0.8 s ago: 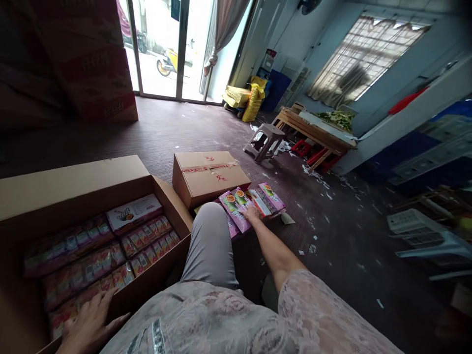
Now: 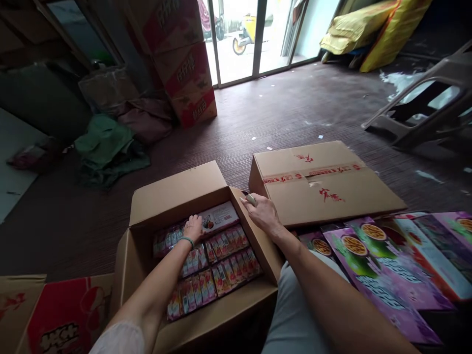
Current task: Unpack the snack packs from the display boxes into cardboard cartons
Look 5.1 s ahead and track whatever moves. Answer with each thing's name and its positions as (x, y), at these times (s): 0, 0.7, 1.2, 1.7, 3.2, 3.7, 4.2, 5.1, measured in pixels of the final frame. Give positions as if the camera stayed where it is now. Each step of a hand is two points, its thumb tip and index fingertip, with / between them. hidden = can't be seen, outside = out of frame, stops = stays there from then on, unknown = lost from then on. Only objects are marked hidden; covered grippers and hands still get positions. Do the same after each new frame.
purple passion fruit snack box: (219, 217) (222, 219) (225, 241) (195, 294) (195, 320) outside (398, 346) (398, 346)
purple passion fruit snack box: (171, 239) (171, 239) (171, 239) (171, 239) (171, 239) (171, 239) (171, 239) (178, 233)
small pale utility knife: (250, 200) (237, 198) (238, 192) (202, 259) hidden hidden outside (237, 211)
left hand: (207, 231)/(203, 223) (214, 233)/(208, 215) (207, 253)/(207, 239) (180, 340)/(160, 307) unknown
right hand: (243, 200)/(244, 206) (233, 198)/(236, 203) (235, 194)/(236, 191) (206, 263)/(208, 269) outside/(194, 319) outside outside (231, 212)/(232, 213)

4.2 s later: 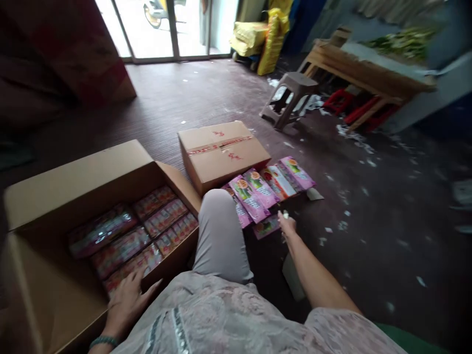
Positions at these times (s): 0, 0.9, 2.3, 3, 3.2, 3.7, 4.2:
purple passion fruit snack box: (102, 231) (106, 225) (141, 264) (138, 272) (143, 272) (130, 259) (273, 171)
small pale utility knife: (285, 214) (163, 176) hidden hidden hidden hidden hidden
left hand: (157, 279)/(149, 269) (106, 227)/(95, 219) (133, 297)/(93, 281) (130, 304)/(80, 289) (127, 307)/(83, 292) unknown
right hand: (282, 208)/(283, 215) (157, 177)/(159, 179) (123, 288)/(127, 283) (158, 244)/(163, 246) (175, 222)/(179, 226) (158, 256)/(149, 228) (269, 179)/(281, 168)

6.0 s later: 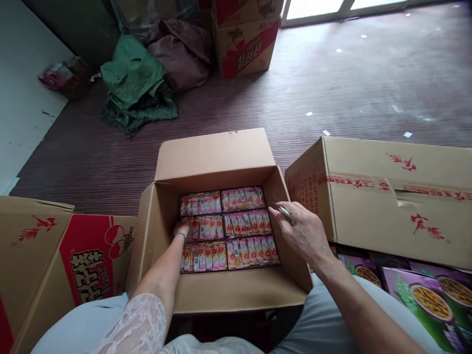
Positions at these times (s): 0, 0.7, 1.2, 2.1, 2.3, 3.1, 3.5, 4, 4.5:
pink and yellow grapefruit snack box: (203, 228) (203, 228) (203, 228) (203, 228) (204, 229) (203, 229) (202, 233) (211, 308) (202, 314)
small pale utility knife: (283, 211) (265, 208) (255, 209) (266, 211) (267, 211) (262, 211) (278, 203) hidden hidden
right hand: (274, 210)/(275, 209) (258, 206)/(258, 206) (248, 209)/(249, 206) (256, 210)/(258, 207) (258, 209)/(259, 207) (255, 209)/(255, 208) (273, 208)/(273, 193) (209, 352)/(206, 339) outside

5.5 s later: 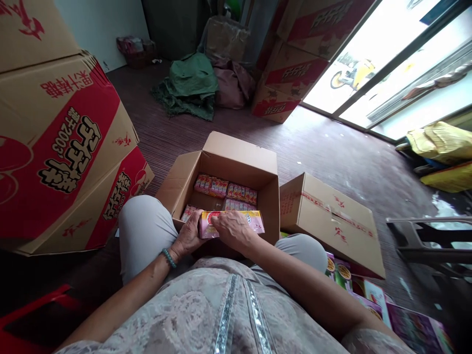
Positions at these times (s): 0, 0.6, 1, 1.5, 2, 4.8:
left hand: (215, 235)/(207, 214) (207, 232)/(202, 212) (207, 233)/(204, 214) (207, 232)/(204, 211) (209, 233)/(206, 212) (216, 210)/(208, 205)
right hand: (222, 225)/(220, 228) (260, 225)/(259, 224) (232, 226)/(229, 227) stops

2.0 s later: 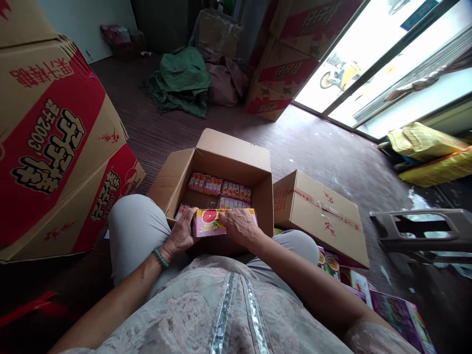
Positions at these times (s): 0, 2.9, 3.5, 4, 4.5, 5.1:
pink and yellow grapefruit snack box: (181, 212) (181, 212) (191, 224) (190, 224) (202, 219) (222, 209)
left hand: (204, 231)/(201, 209) (212, 207)/(203, 203) (208, 216)/(204, 209) (210, 217)/(205, 210) unknown

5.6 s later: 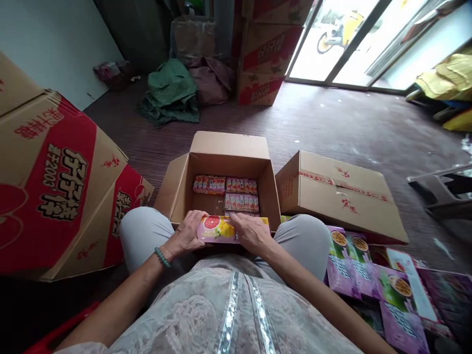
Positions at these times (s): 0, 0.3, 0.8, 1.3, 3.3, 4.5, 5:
pink and yellow grapefruit snack box: (230, 229) (236, 234) (233, 232) (232, 233) (436, 246) (412, 303) (412, 303)
small pale utility knife: (229, 215) hidden hidden hidden hidden (275, 176) (280, 172)
left hand: (213, 242)/(210, 217) (211, 238)/(208, 223) (203, 241)/(209, 223) (201, 239)/(208, 221) (225, 211)/(218, 197) unknown
right hand: (235, 224)/(232, 225) (214, 234)/(213, 235) (253, 229)/(252, 232) (279, 229)/(271, 228) (430, 268)/outside (272, 174)/(272, 178) (274, 172)/(281, 169)

